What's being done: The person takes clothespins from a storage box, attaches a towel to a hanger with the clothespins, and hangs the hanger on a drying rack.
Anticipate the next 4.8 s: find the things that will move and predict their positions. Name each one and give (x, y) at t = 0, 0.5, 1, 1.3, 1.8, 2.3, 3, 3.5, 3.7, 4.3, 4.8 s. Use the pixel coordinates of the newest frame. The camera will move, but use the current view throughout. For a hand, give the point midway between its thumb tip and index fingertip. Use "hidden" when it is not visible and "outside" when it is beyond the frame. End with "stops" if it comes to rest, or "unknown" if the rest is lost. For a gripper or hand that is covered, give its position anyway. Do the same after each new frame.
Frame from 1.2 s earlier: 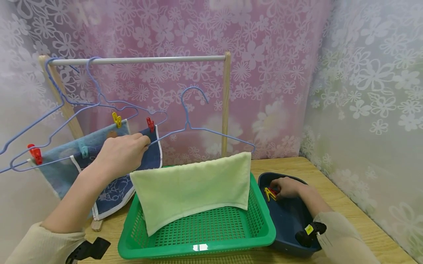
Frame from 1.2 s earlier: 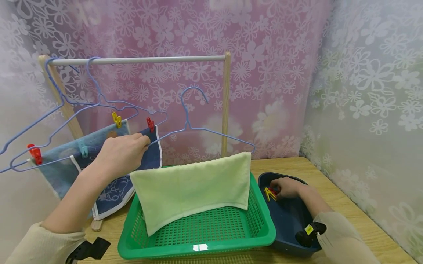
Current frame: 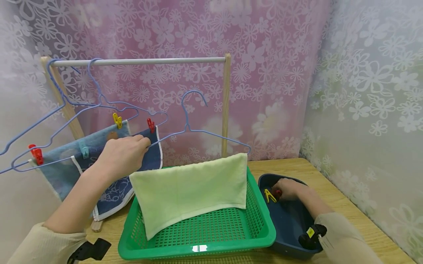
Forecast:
red clothespin: (277, 192) (274, 184) (275, 182) (274, 177) (269, 162) (263, 153) (236, 161) (218, 161) (211, 162) (187, 162) (166, 167)
right hand: (280, 197) (280, 191) (278, 185) (277, 181) (276, 170) (271, 162) (246, 162) (227, 163) (222, 164) (193, 160) (171, 167)

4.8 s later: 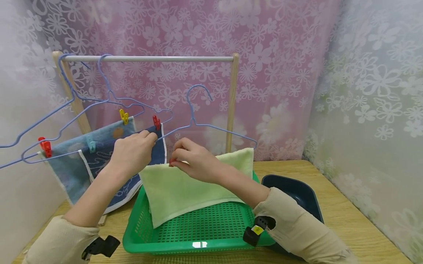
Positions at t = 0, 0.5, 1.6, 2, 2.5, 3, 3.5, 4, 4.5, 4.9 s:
pale yellow-green towel: (196, 188) (195, 192) (193, 195) (193, 196) (193, 196) (193, 197) (193, 195) (193, 194) (195, 192) (196, 189)
red clothespin: (172, 164) (167, 166) hidden hidden hidden hidden hidden (158, 167) stops
right hand: (177, 164) (171, 168) (166, 168) (166, 168) (164, 169) (162, 170) (163, 169) (169, 169) (177, 166) (190, 164)

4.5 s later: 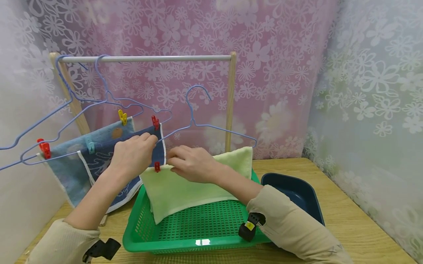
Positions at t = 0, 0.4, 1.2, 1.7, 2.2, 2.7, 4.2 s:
pale yellow-green towel: (194, 191) (195, 188) (196, 183) stops
right hand: (175, 166) (189, 164) (233, 156) (254, 157) (267, 159) (273, 174) (272, 190)

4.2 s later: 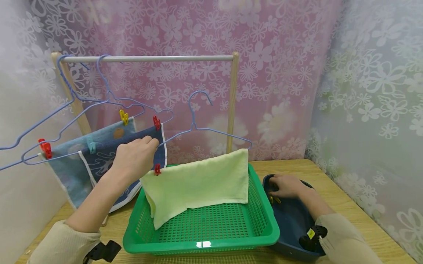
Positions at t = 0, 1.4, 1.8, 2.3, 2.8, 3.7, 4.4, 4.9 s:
yellow clothespin: (274, 199) (275, 191) (279, 190) (281, 185) (281, 179) (277, 170) (274, 158) (271, 154)
right hand: (274, 192) (276, 193) (278, 190) (280, 185) (281, 178) (281, 172) (280, 160) (280, 157)

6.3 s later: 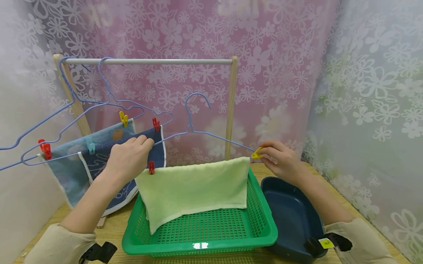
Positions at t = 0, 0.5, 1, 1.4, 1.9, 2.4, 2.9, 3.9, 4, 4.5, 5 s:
yellow clothespin: (256, 154) (249, 157) (248, 155) (247, 156) (247, 162) (246, 164) (248, 167) (248, 163) (248, 163) (248, 167) (246, 164)
right hand: (262, 157) (254, 159) (254, 157) (253, 157) (250, 162) (252, 165) (254, 169) (255, 165) (255, 165) (256, 168) (250, 167)

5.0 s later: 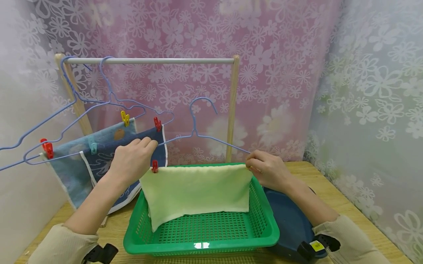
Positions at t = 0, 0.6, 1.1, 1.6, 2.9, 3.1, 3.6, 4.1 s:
pale yellow-green towel: (196, 191) (195, 190) (184, 177) (169, 169) (146, 154) (147, 154) (147, 154) (147, 157)
blue wire hanger: (195, 134) (193, 131) (174, 113) (156, 100) (136, 85) (137, 86) (141, 89) (142, 95)
red clothespin: (155, 166) (153, 168) (138, 158) (120, 150) (106, 135) (107, 136) (111, 138) (114, 147)
yellow clothespin: (248, 164) (246, 159) (233, 136) (219, 126) (186, 106) (186, 107) (185, 109) (183, 114)
left hand: (157, 149) (155, 148) (135, 136) (112, 127) (103, 110) (104, 111) (109, 114) (120, 124)
right hand: (252, 167) (251, 163) (257, 153) (247, 143) (233, 140) stops

